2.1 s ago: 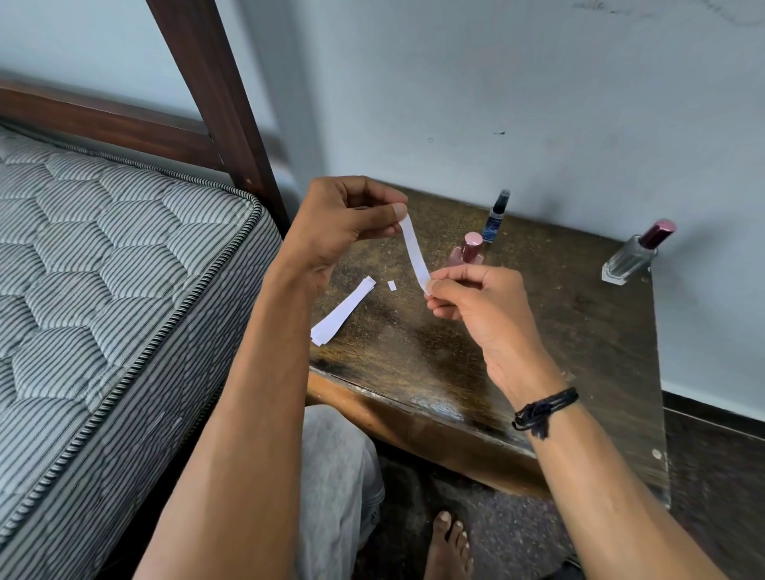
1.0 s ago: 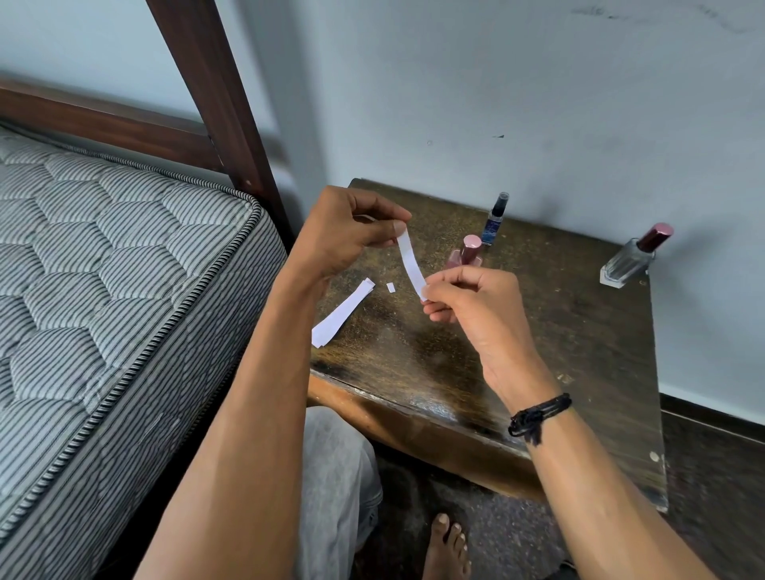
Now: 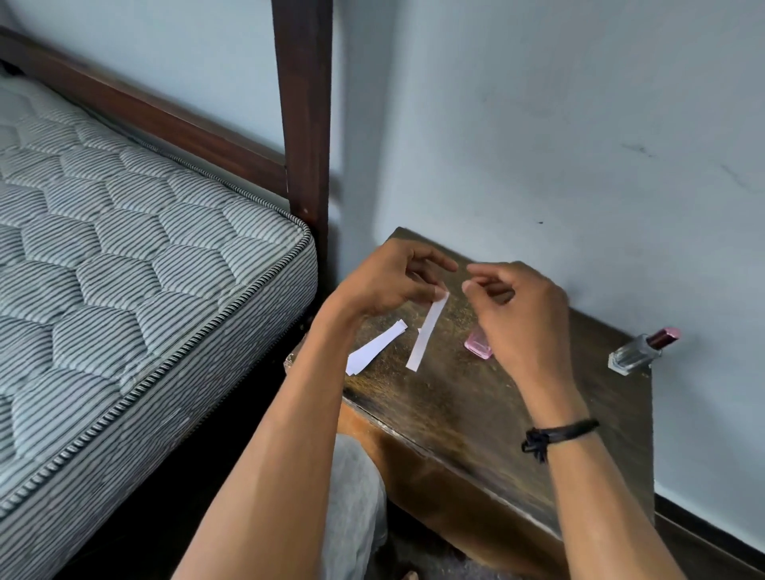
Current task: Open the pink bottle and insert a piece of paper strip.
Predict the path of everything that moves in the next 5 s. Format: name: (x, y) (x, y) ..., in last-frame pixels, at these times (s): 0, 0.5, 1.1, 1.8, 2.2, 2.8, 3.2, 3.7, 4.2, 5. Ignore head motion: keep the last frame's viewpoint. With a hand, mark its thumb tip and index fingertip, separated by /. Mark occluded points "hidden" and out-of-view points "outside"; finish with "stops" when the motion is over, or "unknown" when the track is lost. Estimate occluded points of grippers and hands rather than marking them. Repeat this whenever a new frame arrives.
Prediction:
white paper strip: (427, 331) (420, 315) (413, 265) (415, 275) (415, 282) stops
pink perfume bottle: (478, 343) (478, 343) (478, 343) (478, 343) (478, 343) (478, 343) (478, 343) (478, 343) (478, 343) (463, 271)
left hand: (438, 296)/(447, 272) (425, 279)/(429, 246) (393, 274)/(403, 277) (395, 304)/(394, 288) (394, 300)/(402, 293) (393, 303)/(400, 298) (387, 296)/(395, 293) (403, 283)/(408, 276) (464, 336)/(475, 313) (442, 279)/(450, 266)
right hand: (469, 282)/(467, 269) (433, 268)/(429, 261) (437, 240)/(436, 231) (436, 255)/(437, 247) (434, 270)/(436, 261) (436, 267)/(436, 261) (478, 258)/(470, 254) (480, 240)/(465, 231) (514, 360)/(507, 319) (453, 283)/(461, 263)

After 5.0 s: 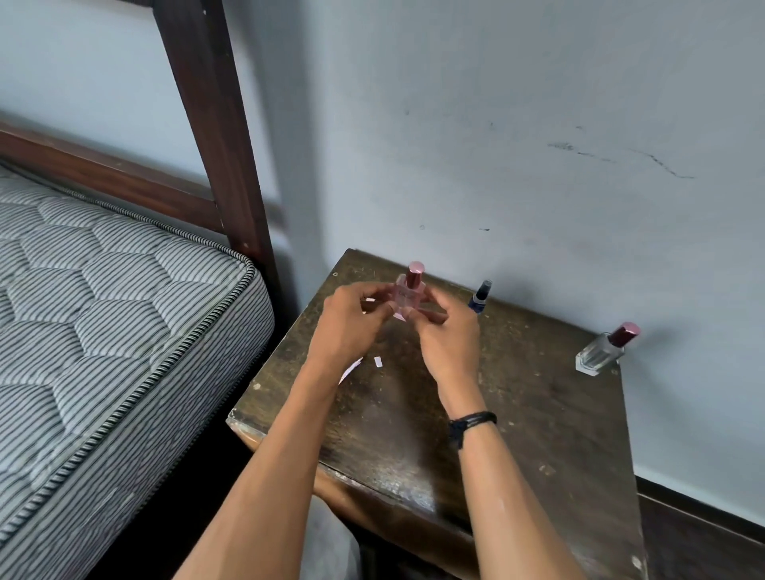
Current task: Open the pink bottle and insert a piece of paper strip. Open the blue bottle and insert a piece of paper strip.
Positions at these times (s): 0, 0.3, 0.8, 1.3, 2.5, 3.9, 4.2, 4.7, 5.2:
pink perfume bottle: (408, 293) (384, 265) (382, 270) (380, 270) (379, 274) stops
left hand: (390, 302)/(397, 288) (366, 286)/(380, 266) (353, 302)/(379, 270) (358, 302)/(381, 270) (348, 303)/(361, 275) (311, 406)/(320, 381) stops
right hand: (402, 305)/(406, 285) (382, 277)/(389, 257) (378, 284)/(383, 263) (377, 284)/(383, 264) (390, 299)/(393, 274) (335, 373)/(356, 347) (333, 375)/(354, 350) (342, 362)/(347, 362) (350, 360)/(345, 351)

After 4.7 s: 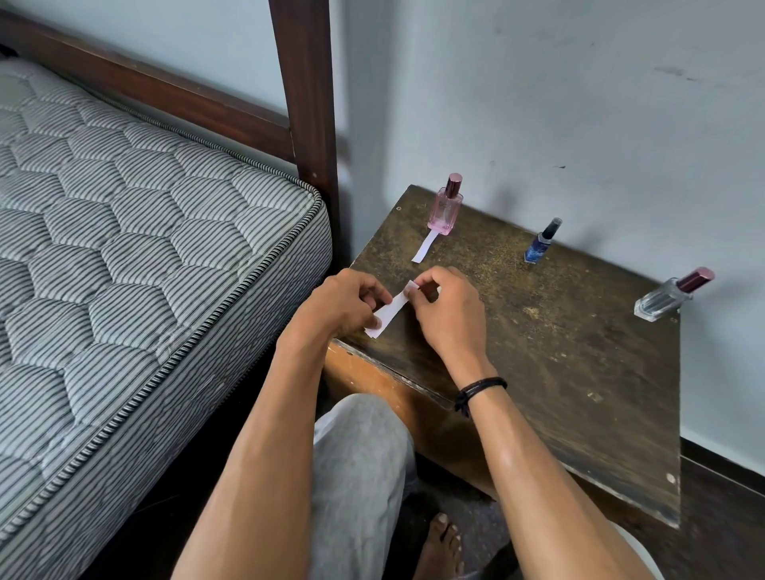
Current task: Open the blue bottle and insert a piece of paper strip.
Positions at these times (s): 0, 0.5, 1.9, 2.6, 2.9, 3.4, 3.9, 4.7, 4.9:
left hand: (378, 327)/(390, 302) (378, 328)/(389, 303) (379, 326)/(388, 303) (366, 329)/(382, 300) (367, 328)/(383, 301) (370, 329)/(387, 302) (403, 314)/(403, 291) (404, 301)/(403, 295) (401, 298)/(402, 293)
right hand: (409, 286)/(413, 286) (416, 285)/(412, 277) (411, 293)/(412, 275) (373, 318)/(385, 312) (387, 307)/(390, 310) (414, 289)/(411, 280) (409, 294)/(409, 282) (412, 291)/(409, 285) (414, 291)/(411, 282)

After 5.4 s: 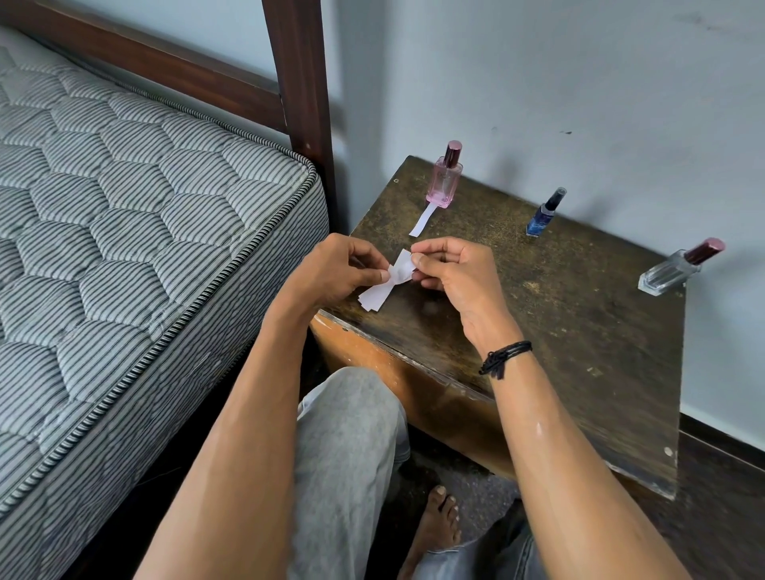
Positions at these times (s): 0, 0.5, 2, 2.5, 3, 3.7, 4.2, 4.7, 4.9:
stack of white paper strips: (386, 283) (393, 281) (420, 286) stops
white paper strip: (408, 265) (490, 233) (475, 297) (482, 294) (492, 304) (495, 302) (495, 307) (501, 302) (501, 302)
left hand: (388, 279)/(387, 273) (379, 285)/(381, 280) (459, 325)/(465, 313) (463, 327)/(471, 313) (491, 290)/(483, 282) (500, 297)/(484, 295) (501, 318)/(472, 302) (501, 278)/(479, 289) (503, 268)/(483, 279)
right hand: (417, 262)/(413, 253) (501, 227)/(503, 213) (493, 269)/(491, 268) (500, 269)/(497, 260) (507, 271)/(499, 265) (505, 267)/(505, 258) (495, 272)/(498, 263) (541, 253)/(543, 252) (543, 241)/(562, 236)

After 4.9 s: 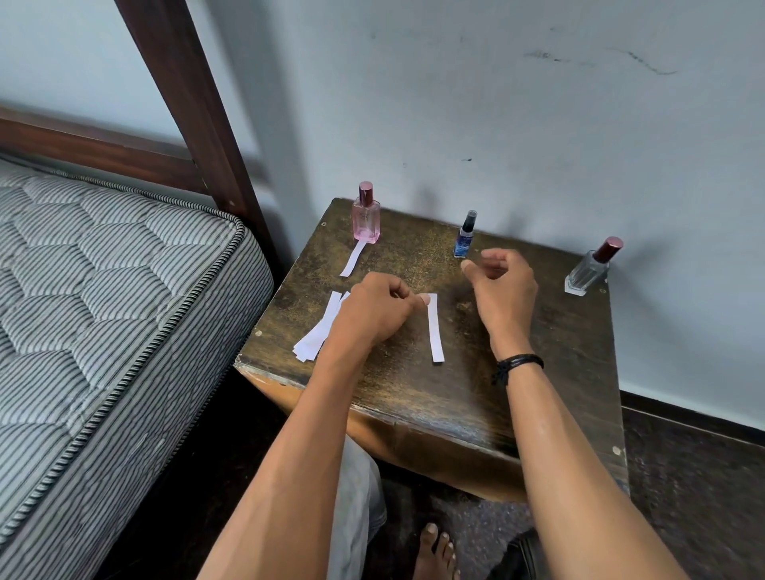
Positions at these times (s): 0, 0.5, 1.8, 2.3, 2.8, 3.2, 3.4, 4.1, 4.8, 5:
small blue spray bottle: (465, 236) (465, 236) (452, 303) (449, 295) (485, 289) (488, 294) (482, 297) (478, 300) (491, 302) (491, 306)
small clear plastic cap: (472, 215) (470, 219) (435, 282) (430, 271) (404, 295) (385, 312) (384, 312) hidden hidden hidden
left hand: (429, 295)/(413, 309) (416, 283)/(401, 297) (434, 277)/(439, 267) (430, 268)/(435, 256) (409, 295)/(414, 281) (386, 316)/(393, 304) (380, 319)/(390, 306) (430, 293)/(424, 278) (438, 313)/(433, 296) (430, 291)/(431, 289)
right hand: (466, 261)/(483, 254) (451, 239)/(458, 239) (431, 306)/(432, 281) (429, 300)/(431, 270) (471, 292)/(483, 267) (471, 295)/(491, 251) (464, 299)/(481, 255) (463, 290)/(474, 251) (471, 289)/(474, 263) (469, 294)/(469, 272)

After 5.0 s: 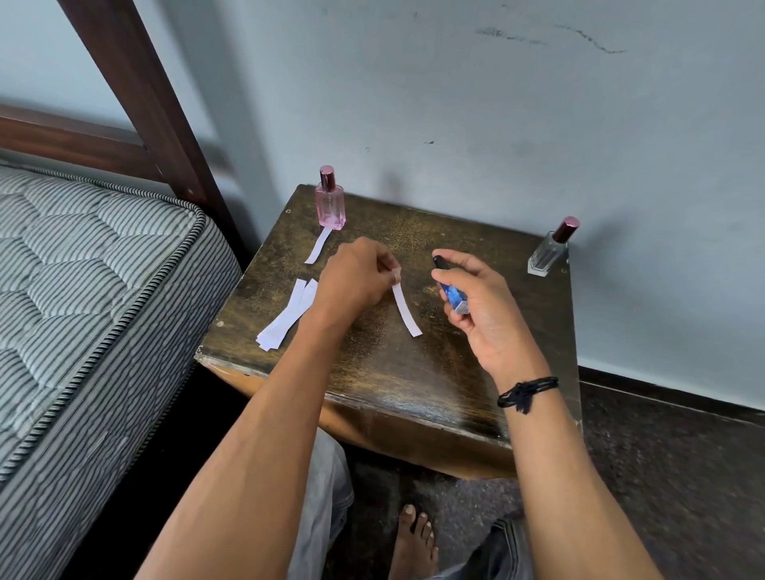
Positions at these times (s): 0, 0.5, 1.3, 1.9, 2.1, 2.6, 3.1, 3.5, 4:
white paper strip: (404, 307) (401, 302) (393, 288) (392, 290) (391, 290) (391, 290) (390, 289) stops
small blue spray bottle: (452, 288) (427, 293) (411, 300) (408, 300) (407, 300) (407, 300) (409, 302) (414, 294) (414, 299)
left hand: (395, 276)/(397, 273) (386, 269)/(389, 265) (379, 272)/(383, 266) (375, 274)/(381, 269) (376, 278)/(382, 272) (378, 280)/(384, 272) (377, 282)/(382, 273) (376, 272)/(379, 264) (373, 268)/(373, 258)
right hand: (432, 277)/(432, 255) (412, 289)/(409, 274) (393, 297)/(401, 280) (383, 298)/(397, 281) (387, 298)/(398, 280) (391, 297)/(398, 282) (393, 296)/(400, 283) (388, 295)/(400, 273) (390, 296)/(402, 277)

